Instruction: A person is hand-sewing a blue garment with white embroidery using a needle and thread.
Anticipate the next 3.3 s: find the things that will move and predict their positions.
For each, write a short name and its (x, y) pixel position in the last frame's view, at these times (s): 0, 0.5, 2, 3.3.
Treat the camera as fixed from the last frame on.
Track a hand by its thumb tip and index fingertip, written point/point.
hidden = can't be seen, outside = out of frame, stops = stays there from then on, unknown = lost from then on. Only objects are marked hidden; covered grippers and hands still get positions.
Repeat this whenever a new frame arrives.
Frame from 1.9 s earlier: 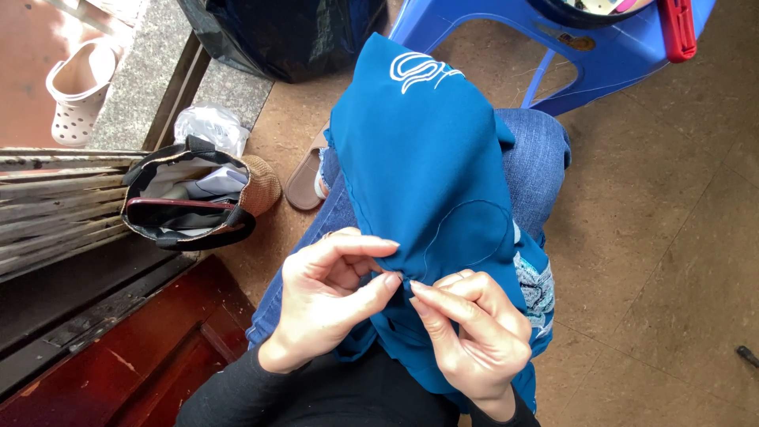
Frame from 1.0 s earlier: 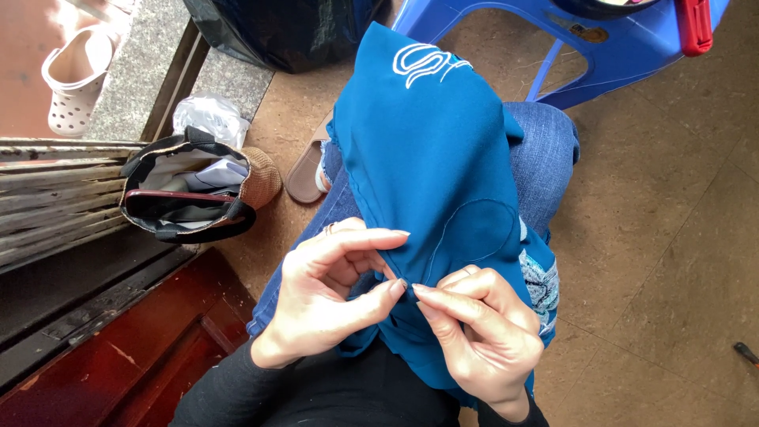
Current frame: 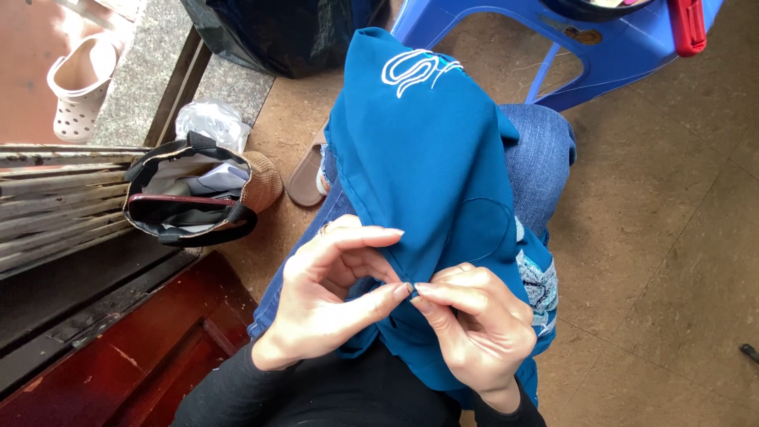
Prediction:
left hand: (406, 294)/(397, 238) (393, 267)/(387, 242) (399, 292)/(397, 237) (391, 283)/(384, 234)

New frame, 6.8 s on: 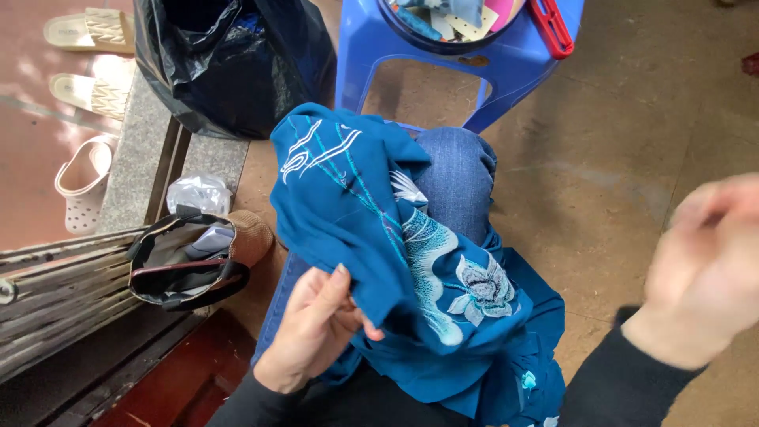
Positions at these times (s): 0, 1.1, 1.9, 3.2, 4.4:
blue garment with white embroidery: (397, 261) (410, 222) (424, 247) (414, 236) (411, 236)
sewing needle with thread: hidden hidden (485, 368) (440, 329) (433, 336)
right hand: (742, 206)/(712, 233) (592, 380)/(588, 380) (494, 368)/(491, 368) (446, 343)/(451, 331) (438, 343)/(442, 336)

